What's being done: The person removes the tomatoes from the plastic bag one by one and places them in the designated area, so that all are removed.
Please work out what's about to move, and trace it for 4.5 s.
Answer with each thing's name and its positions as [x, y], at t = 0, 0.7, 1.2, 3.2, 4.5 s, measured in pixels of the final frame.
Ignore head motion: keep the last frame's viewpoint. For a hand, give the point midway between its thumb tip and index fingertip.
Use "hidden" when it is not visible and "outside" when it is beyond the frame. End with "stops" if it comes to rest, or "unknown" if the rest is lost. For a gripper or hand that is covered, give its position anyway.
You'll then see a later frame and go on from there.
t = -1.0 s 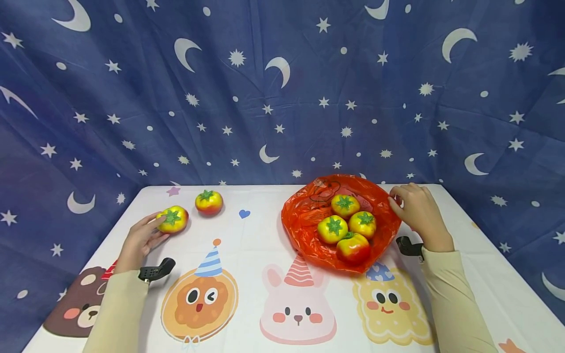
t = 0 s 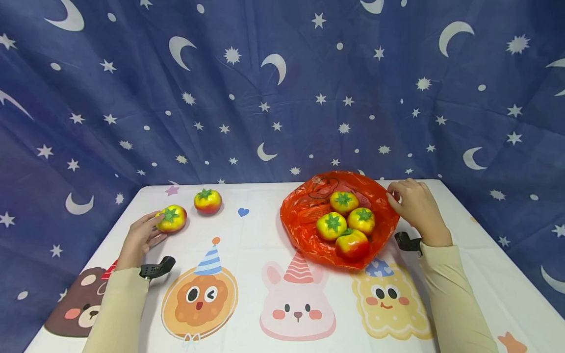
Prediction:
left hand: [161, 215] [161, 213] [156, 214] [156, 180] [246, 164]

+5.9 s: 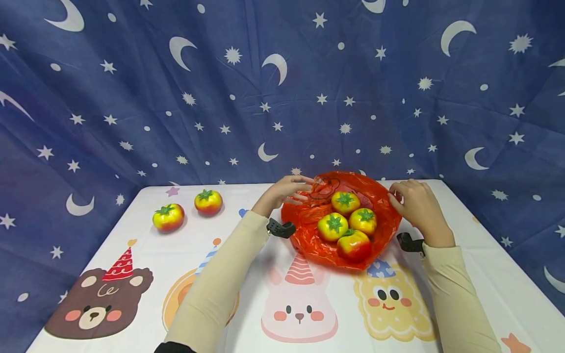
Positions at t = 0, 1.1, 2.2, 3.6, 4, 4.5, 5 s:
yellow-red tomato: [333, 227] [333, 227] [332, 228] [329, 223] [328, 219] [327, 214] [326, 207]
left hand: [313, 185] [330, 211] [331, 218] [326, 214] [325, 210] [323, 205] [321, 199]

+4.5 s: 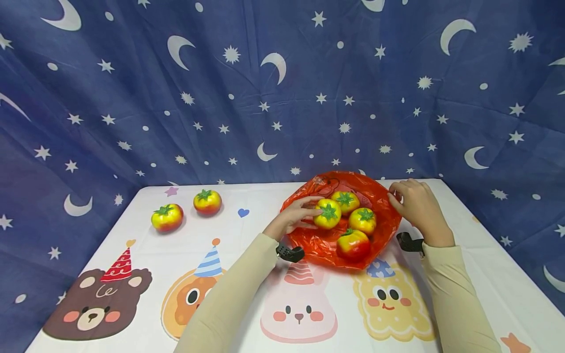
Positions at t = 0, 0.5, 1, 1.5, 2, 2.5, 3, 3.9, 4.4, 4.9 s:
yellow-red tomato: [327, 214] [325, 207] [320, 204] [303, 198] [281, 195] [264, 195] [249, 196] [229, 196] [220, 197] [205, 198]
left hand: [323, 205] [321, 199] [314, 195] [296, 191] [273, 187] [256, 188] [241, 189] [219, 191] [210, 192] [194, 193]

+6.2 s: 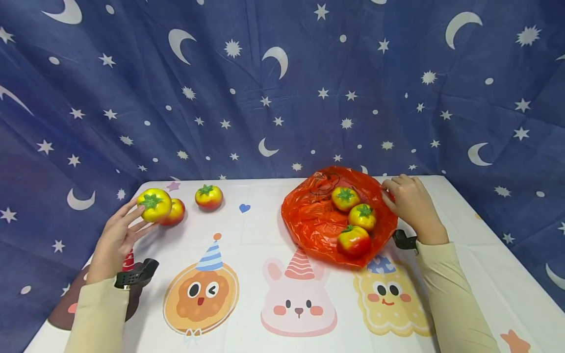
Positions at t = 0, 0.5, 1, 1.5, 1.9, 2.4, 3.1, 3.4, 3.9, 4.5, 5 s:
yellow-red tomato: [154, 205] [140, 213] [135, 223] [133, 229] [133, 231] [132, 232] [128, 234] [127, 235] [126, 235] stops
left hand: [141, 202] [129, 210] [122, 219] [122, 226] [120, 227] [119, 228] [114, 234] [112, 234] [112, 232] [109, 231] [101, 231]

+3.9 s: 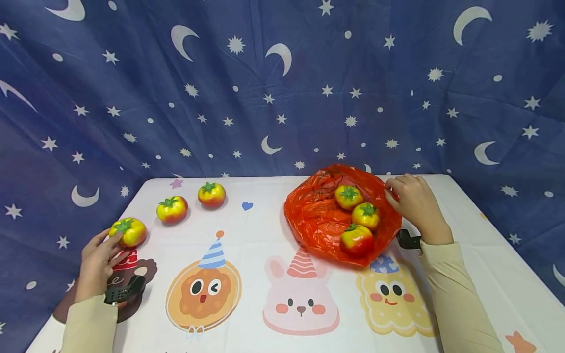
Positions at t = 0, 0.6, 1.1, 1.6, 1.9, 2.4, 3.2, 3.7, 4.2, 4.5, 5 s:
left hand: [115, 230] [113, 229] [105, 228] [92, 224] [94, 217] [99, 214] [130, 206] [155, 194] [175, 187] [191, 184] [220, 182]

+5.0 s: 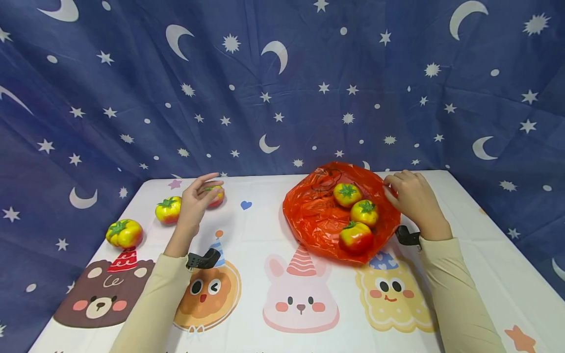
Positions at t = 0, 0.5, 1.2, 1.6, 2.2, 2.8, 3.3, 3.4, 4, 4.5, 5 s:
left hand: [217, 181] [248, 176] [288, 167] [306, 164] [326, 166] [336, 178] [340, 183] [341, 183] [340, 182] [341, 184] [342, 187]

